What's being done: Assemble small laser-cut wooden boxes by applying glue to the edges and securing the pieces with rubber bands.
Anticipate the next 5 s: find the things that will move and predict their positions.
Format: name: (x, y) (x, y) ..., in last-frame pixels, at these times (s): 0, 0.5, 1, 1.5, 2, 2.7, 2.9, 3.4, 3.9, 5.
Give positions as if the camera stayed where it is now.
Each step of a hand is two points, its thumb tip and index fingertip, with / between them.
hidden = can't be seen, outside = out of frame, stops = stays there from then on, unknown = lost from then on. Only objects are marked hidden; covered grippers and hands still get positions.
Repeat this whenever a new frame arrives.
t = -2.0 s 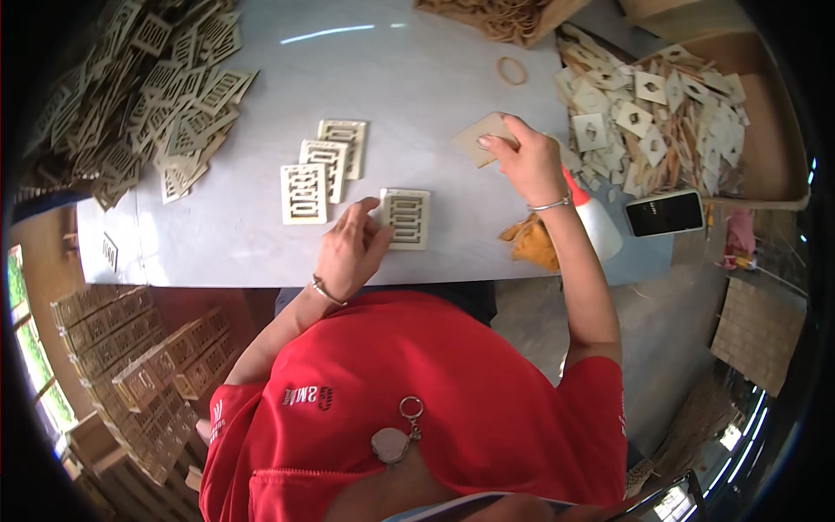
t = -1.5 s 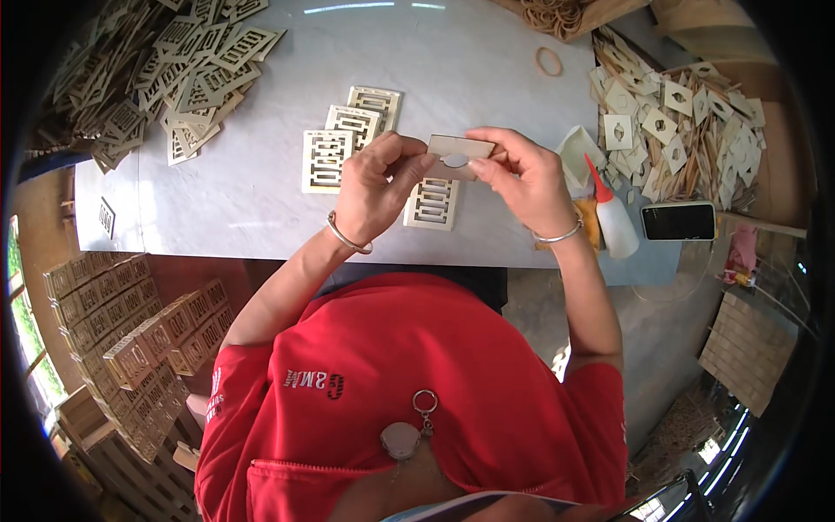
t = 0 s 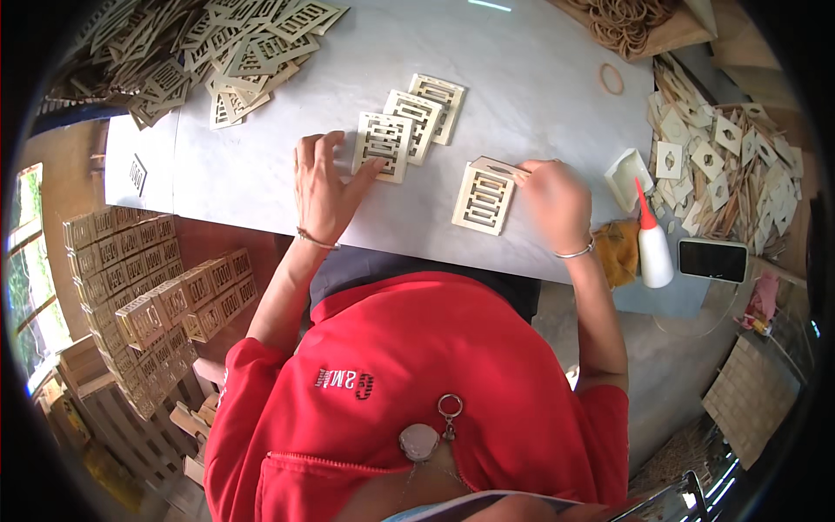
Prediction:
wooden lattice panel: (381, 146) (375, 143) (371, 141) (428, 185) (449, 187) (460, 186) (463, 194) stops
wooden lattice panel: (412, 124) (412, 124) (412, 124) (412, 124) (412, 124) (412, 124) (412, 124) (410, 120) (561, 206) (523, 211)
left hand: (370, 160)/(343, 133) (367, 155)/(344, 148) (360, 144)/(343, 147) (421, 184)/(424, 172) (443, 191)/(441, 176) (462, 192)/(447, 189) (447, 185)/(432, 163) (396, 150)/(411, 82) (508, 204)/(501, 122) (500, 167)/(493, 160)
right hand: (521, 174)/(526, 169) (514, 172)/(521, 171) (513, 171)/(517, 171) (508, 173)/(516, 170) (505, 174)/(513, 173) (502, 175)/(511, 174) (512, 187)/(522, 168) (557, 214)/(565, 197) (551, 232)/(548, 224) (506, 235)/(513, 234)

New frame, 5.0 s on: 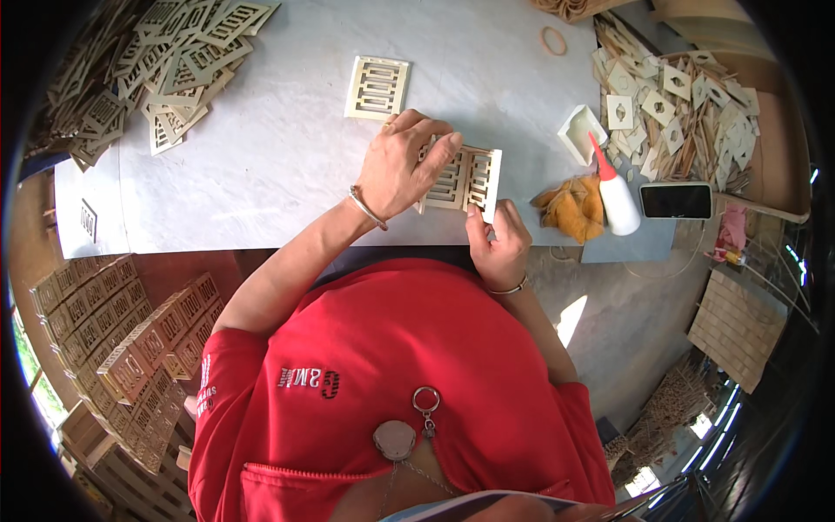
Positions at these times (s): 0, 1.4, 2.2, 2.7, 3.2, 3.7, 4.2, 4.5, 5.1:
square wooden base with center hole: (467, 149) (455, 148) hidden hidden hidden hidden hidden (432, 190) (429, 172)
wooden lattice panel: (446, 183) (446, 183) (446, 183) hidden hidden hidden hidden (435, 218) (436, 202)
wooden lattice panel: (425, 180) (421, 173) (421, 173) (420, 169) (422, 164) (419, 179) (412, 191) (408, 198) (407, 176)
wooden lattice panel: (484, 181) (475, 183) hidden hidden hidden hidden hidden (467, 206) (462, 188)
wooden lattice panel: (378, 89) (375, 94) (475, 179) (458, 178) (458, 177) (453, 188) (443, 227) (443, 165) (440, 145)
left hand: (456, 142)/(447, 136) (374, 119)/(386, 53) (409, 169)/(399, 134) (430, 190)/(415, 159) (426, 188)/(413, 161) (420, 200)/(411, 174) (412, 237)/(402, 214) (411, 154)/(406, 162) (401, 214)/(402, 130)
right hand: (471, 208)/(478, 206) (528, 208)/(546, 175) (490, 220)/(495, 148) unknown

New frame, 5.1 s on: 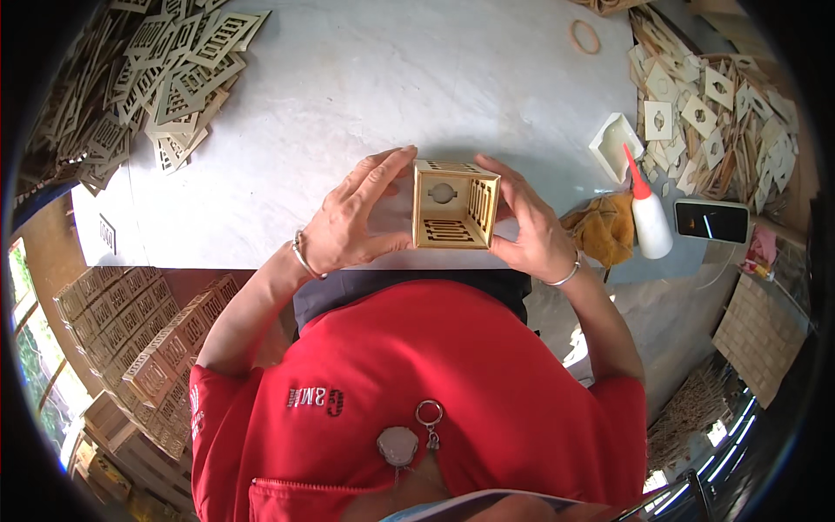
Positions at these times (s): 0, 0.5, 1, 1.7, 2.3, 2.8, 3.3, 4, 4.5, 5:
square wooden base with center hole: (442, 194) (441, 194) (426, 173) stops
wooden lattice panel: (447, 232) (447, 232) (428, 209) stops
wooden lattice panel: (416, 204) (415, 204) (391, 183) (395, 180) stops
wooden lattice panel: (481, 205) (479, 205) (449, 186) (468, 181) stops
wooden lattice panel: (453, 167) (450, 168) (422, 150) (429, 146) (439, 141) stops
tan rubber band: (584, 37) (584, 37) (584, 37) (479, 156) (425, 175) (436, 193) hidden hidden hidden hidden
tan rubber band: hidden hidden hidden hidden hidden hidden hidden (460, 108) (426, 160) (436, 178)
left hand: (412, 239)/(410, 150) (409, 234)/(413, 151) (383, 217)/(383, 129) (457, 172)/(451, 154) (350, 185)/(339, 192) (386, 184)/(395, 163) (380, 184)/(385, 170) (440, 133)/(429, 74) (385, 222)/(354, 180) (395, 213)/(379, 208)
right hand: (477, 234)/(487, 159) (476, 226)/(481, 155) (490, 176)/(496, 113) (500, 153)/(510, 154) (496, 209)/(513, 200) (473, 197)/(469, 175) (560, 24)/(562, 16) (490, 105)/(498, 99) (483, 226)/(515, 195) (472, 219)/(495, 217)

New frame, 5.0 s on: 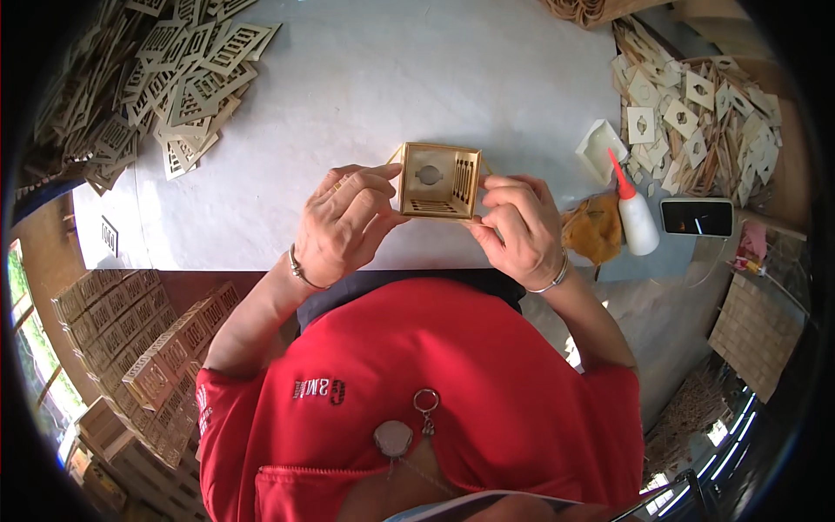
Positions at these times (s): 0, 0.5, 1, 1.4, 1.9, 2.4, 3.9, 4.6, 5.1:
wooden lattice panel: (433, 206) (433, 206) (432, 210) (434, 206) (433, 212) (428, 208) (430, 209) (433, 211) (421, 192)
wooden lattice panel: (404, 180) (404, 180) (402, 189) (406, 177) (403, 185) (397, 177) (399, 189) (402, 184) (395, 166)
wooden lattice panel: (466, 181) (466, 181) (464, 187) (467, 181) (466, 185) (460, 180) (461, 186) (465, 187) (451, 170)
wooden lattice panel: (441, 149) (441, 149) (439, 151) (441, 147) (439, 151) (432, 148) (433, 154) (435, 151) (426, 141)
left hand: (399, 215)/(385, 209) (392, 206)/(389, 195) (409, 155)/(407, 142) (392, 193)/(389, 135) (401, 216)/(401, 146) (411, 228)/(400, 172) (403, 152)/(398, 155) (400, 213)/(400, 143) (394, 199)/(392, 139)
right hand: (469, 221)/(491, 218) (495, 179)/(498, 181) (473, 155)/(479, 154) (486, 194)/(489, 138) (460, 211)/(468, 150) (459, 211)/(468, 149) (467, 154)/(461, 152) (465, 220)/(469, 151) (447, 201)/(452, 136)

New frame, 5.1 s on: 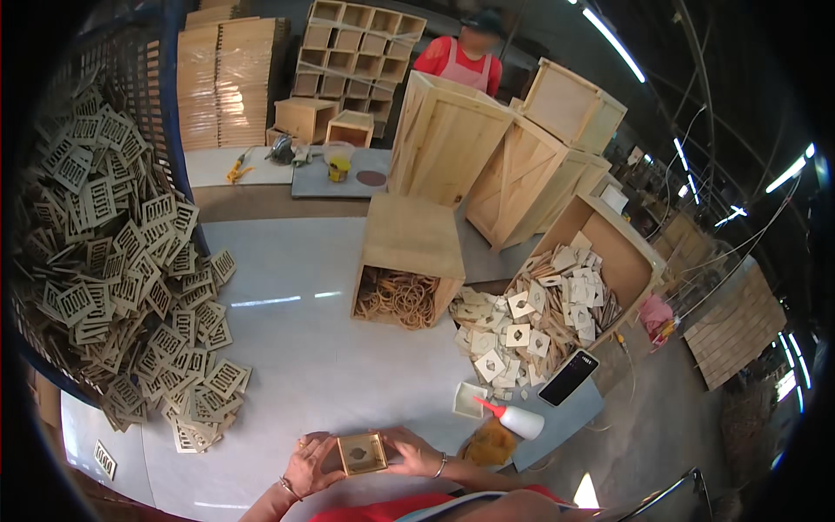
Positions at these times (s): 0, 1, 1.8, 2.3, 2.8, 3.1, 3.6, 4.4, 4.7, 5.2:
square wooden base with center hole: (359, 453) (358, 454) (357, 451) (377, 440) (379, 445) (370, 449) hidden hidden hidden hidden
assembled wooden lattice box: hidden hidden hidden (372, 414) (373, 428) (364, 432) (298, 503) hidden hidden hidden
left hand: (349, 476)/(336, 440) (347, 478)/(336, 441) (348, 474)/(334, 439) (335, 434)/(344, 433) (332, 447)/(349, 449) (320, 448)/(334, 445) outside unknown
right hand: (384, 469)/(372, 430) (382, 467)/(370, 431) (380, 466)/(370, 430) (402, 417)/(384, 430) (411, 410)/(384, 436) (402, 417)/(379, 440) (340, 508)/(304, 472) (350, 503)/(329, 493) (352, 500)/(333, 489) (354, 499)/(337, 489)

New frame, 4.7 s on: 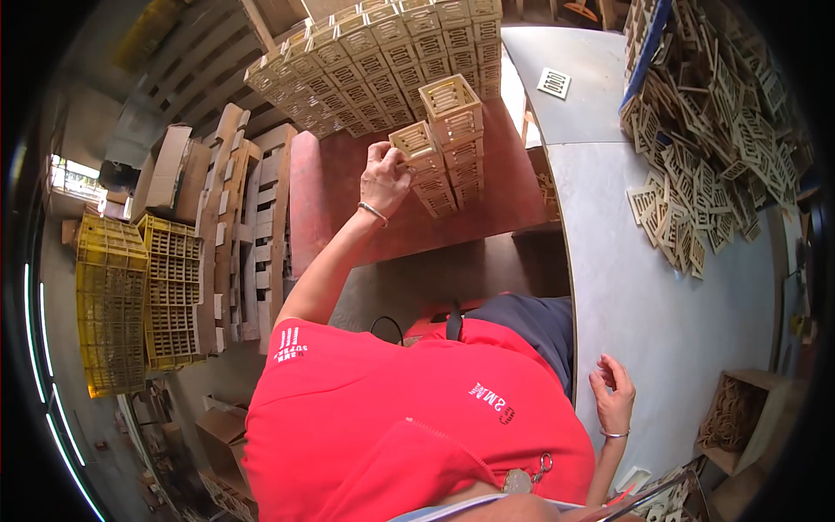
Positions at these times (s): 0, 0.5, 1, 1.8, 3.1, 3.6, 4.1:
white glue bottle with red nozzle: (604, 511) (604, 511) (604, 511) (604, 511) (601, 508) outside (669, 492)
wooden lattice panel: hidden hidden hidden hidden (692, 222) (682, 286) (618, 349)
left hand: (408, 170)/(399, 158) (404, 168)/(397, 159) (400, 167)/(394, 158) (435, 204)/(435, 183) (691, 224)/(686, 218) (678, 270)/(672, 278) (619, 339)/(612, 340)
right hand: (593, 374)/(603, 355) (592, 375)/(601, 358) (589, 374)/(598, 359) (612, 393)/(624, 380) (572, 507)/(602, 506) outside (637, 516)/(661, 499)

